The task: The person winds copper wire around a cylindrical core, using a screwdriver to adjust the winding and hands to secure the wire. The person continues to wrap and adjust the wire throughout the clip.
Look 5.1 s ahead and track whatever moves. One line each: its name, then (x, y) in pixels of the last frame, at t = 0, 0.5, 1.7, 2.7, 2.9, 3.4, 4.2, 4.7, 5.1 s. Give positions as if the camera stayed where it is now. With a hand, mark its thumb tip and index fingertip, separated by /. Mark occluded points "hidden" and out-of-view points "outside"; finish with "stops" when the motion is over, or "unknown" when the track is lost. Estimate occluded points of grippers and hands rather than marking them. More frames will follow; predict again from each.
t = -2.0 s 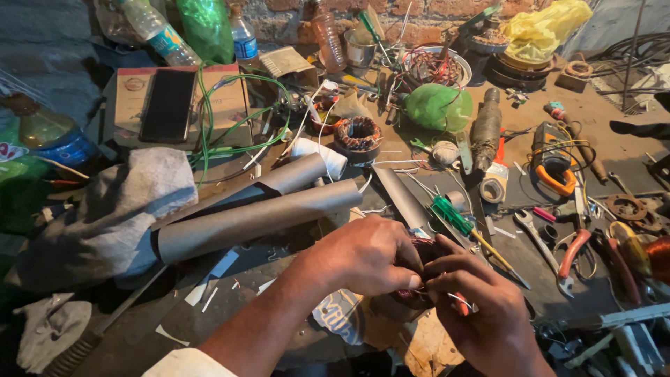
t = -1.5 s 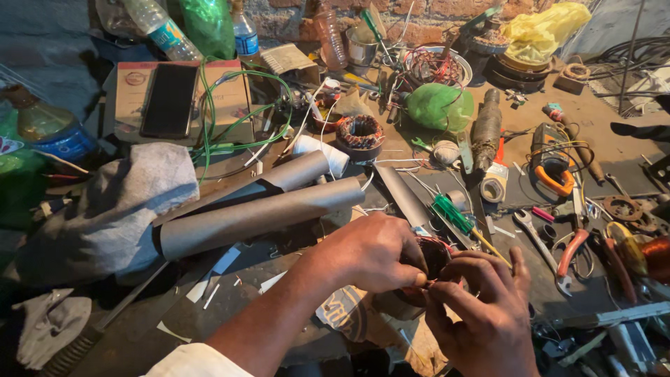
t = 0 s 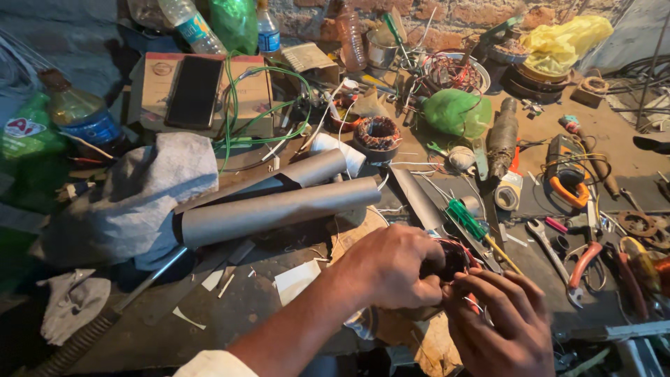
cylindrical stator with red copper windings: (442, 272) (442, 272) (442, 274) (425, 272) (424, 273) (440, 273) (436, 275) (434, 286) (444, 274)
white binding thread: hidden hidden hidden (388, 304) (356, 274) hidden hidden hidden hidden
left hand: (431, 284)/(431, 265) (433, 286)/(432, 265) (436, 273)/(441, 266) (336, 313)/(338, 301) (260, 281)/(259, 279) (443, 263)/(422, 227) (507, 177)/(496, 161) (481, 208)/(455, 192) (455, 215)/(446, 224)
right hand: (450, 300)/(449, 295) (439, 310)/(436, 289) (460, 303)/(452, 283) (440, 304)/(441, 299) (440, 316)/(444, 305) (454, 339)/(455, 286) (448, 342)/(458, 288) (448, 352)/(460, 297) outside/(600, 135)

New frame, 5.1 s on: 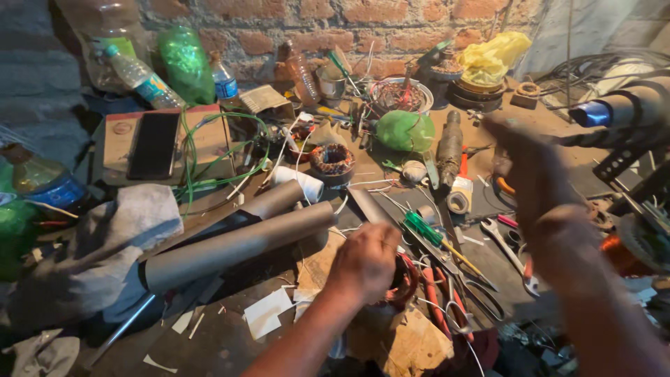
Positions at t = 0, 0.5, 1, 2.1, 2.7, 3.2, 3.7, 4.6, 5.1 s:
cylindrical stator with red copper windings: (396, 283) (372, 278) (395, 281) (367, 301) (367, 301) (380, 282) (391, 285) (337, 287) (350, 292)
left hand: (394, 226)/(392, 235) (365, 242)/(375, 249) (382, 239)/(392, 240) outside/(216, 354) (266, 372)/(265, 352) (369, 304)/(374, 298) (373, 309)/(375, 294) (307, 316)/(325, 283) (356, 278)/(367, 267)
right hand: (535, 193)/(485, 142) (464, 141)/(432, 80) (397, 182)/(397, 160) (306, 210)/(310, 121) (391, 233)/(391, 211) (388, 310)/(380, 294) (395, 316)/(391, 287) (341, 326)/(334, 300) (395, 334)/(394, 303)

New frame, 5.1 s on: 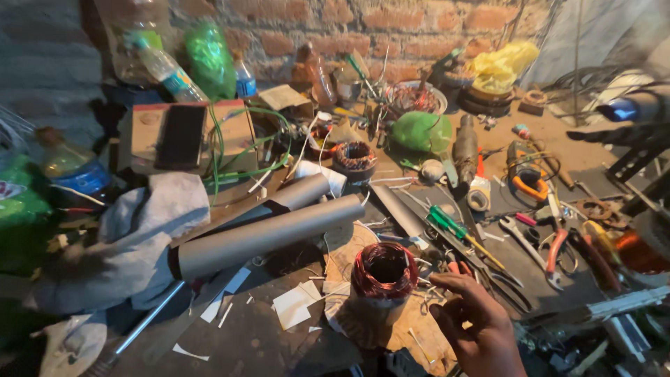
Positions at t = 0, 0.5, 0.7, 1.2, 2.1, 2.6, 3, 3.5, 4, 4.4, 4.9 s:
cylindrical stator with red copper windings: (382, 281) (381, 275) (385, 272) (385, 272) (385, 272) (393, 266) (401, 273) (382, 267) (384, 269) stops
white binding thread: (424, 285) (422, 270) (431, 279) (443, 290) (443, 290) (443, 290) (430, 287) (434, 246) (431, 258) (424, 255) (412, 239)
left hand: (388, 266)/(397, 257) (369, 251)/(377, 258) (369, 287)/(396, 273) (428, 351)/(426, 311) (424, 326)/(422, 307) (413, 313)/(398, 277) (422, 295)/(411, 268) (435, 203)/(433, 202) (337, 216)/(338, 213) (390, 229)/(417, 224) (368, 228)/(386, 221)
right hand: (436, 316)/(435, 285) (421, 287)/(420, 278) (434, 306)/(438, 297) (446, 352)/(444, 334) (501, 246)/(483, 224) (502, 266)/(504, 246) (422, 287)/(427, 280) (422, 274)/(433, 266) (421, 274)/(417, 262) (416, 275)/(413, 259) (424, 278)/(418, 246)

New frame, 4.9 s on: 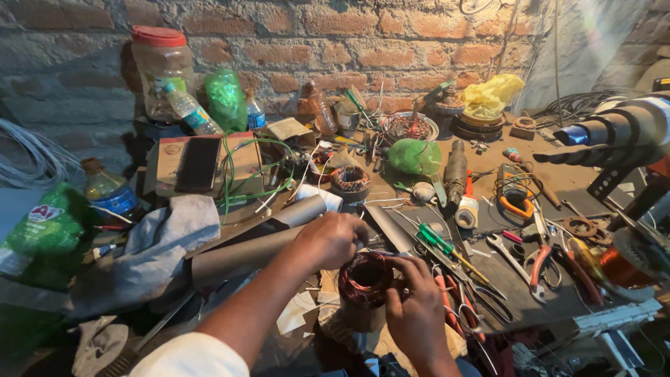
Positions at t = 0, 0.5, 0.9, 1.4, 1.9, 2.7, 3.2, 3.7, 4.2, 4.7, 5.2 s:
cylindrical stator with red copper windings: (364, 287) (357, 288) (352, 287) (351, 288) (353, 293) (355, 292) (356, 293) (353, 294) (353, 298) stops
white binding thread: (379, 252) (340, 248) (345, 245) (335, 259) (331, 264) (343, 244) (336, 263) (333, 268) (327, 286) hidden hidden
left hand: (348, 245)/(365, 239) (325, 243)/(326, 239) (324, 259)/(335, 246) (327, 264)/(332, 252) (320, 268)/(325, 262) (321, 236)/(321, 224) (317, 268)/(317, 262) (318, 255)/(317, 254) (327, 285)/(327, 276) (343, 298)/(340, 279) (343, 303)/(342, 287)
right hand: (394, 289)/(388, 260) (372, 271)/(380, 268) (363, 277)/(363, 253) (368, 279)/(351, 252) (375, 278)/(354, 255) (376, 278)/(353, 253) (367, 281)/(352, 257) (373, 279)/(350, 255) (367, 277)/(348, 254) (364, 281)/(350, 254) (362, 280)/(349, 256)

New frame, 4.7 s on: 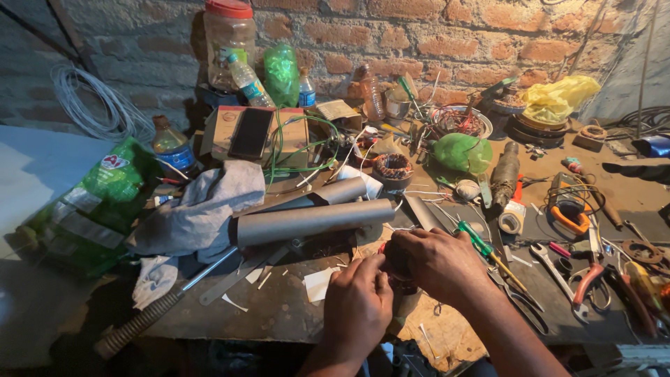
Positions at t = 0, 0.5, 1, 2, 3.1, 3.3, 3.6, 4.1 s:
left hand: (384, 276)/(383, 257) (384, 280)/(384, 266) (385, 284)/(383, 256) (387, 285)/(384, 254) (375, 300)/(369, 278) (376, 302)/(374, 282) (392, 310)/(389, 301) (402, 223)/(397, 210)
right hand: (405, 263)/(393, 236) (403, 262)/(393, 237) (406, 266)/(399, 248) (409, 266)/(393, 238) (455, 290)/(458, 268) (419, 354)/(420, 331) (410, 353)/(413, 323) (420, 259)/(425, 267)

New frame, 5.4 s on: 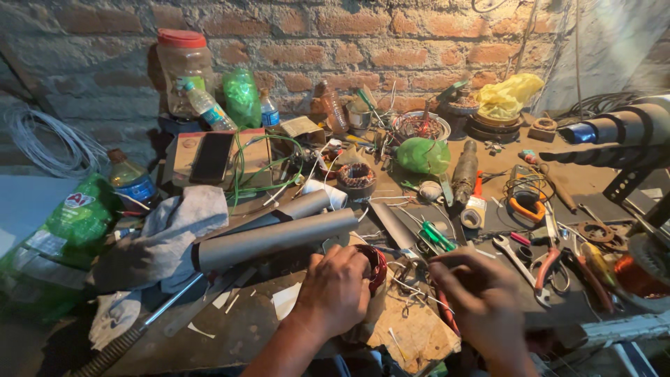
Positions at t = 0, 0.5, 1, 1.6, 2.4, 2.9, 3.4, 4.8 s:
white binding thread: (406, 285) (391, 277) (394, 268) (384, 262) (391, 273) (380, 294) (377, 311) (374, 303)
left hand: (365, 285)/(362, 273) (360, 278)/(356, 264) (362, 282)/(354, 275) (362, 286)/(359, 277) (356, 271)/(352, 266) (371, 265)/(373, 257) (372, 268)/(368, 263) (379, 272)/(372, 270)
right hand: (436, 268)/(433, 264) (378, 277)/(375, 270) (399, 261)/(396, 265) (383, 257)/(384, 261) (403, 266)/(400, 271) (390, 305)/(393, 299) (393, 322)/(392, 308) (372, 326)/(380, 313)

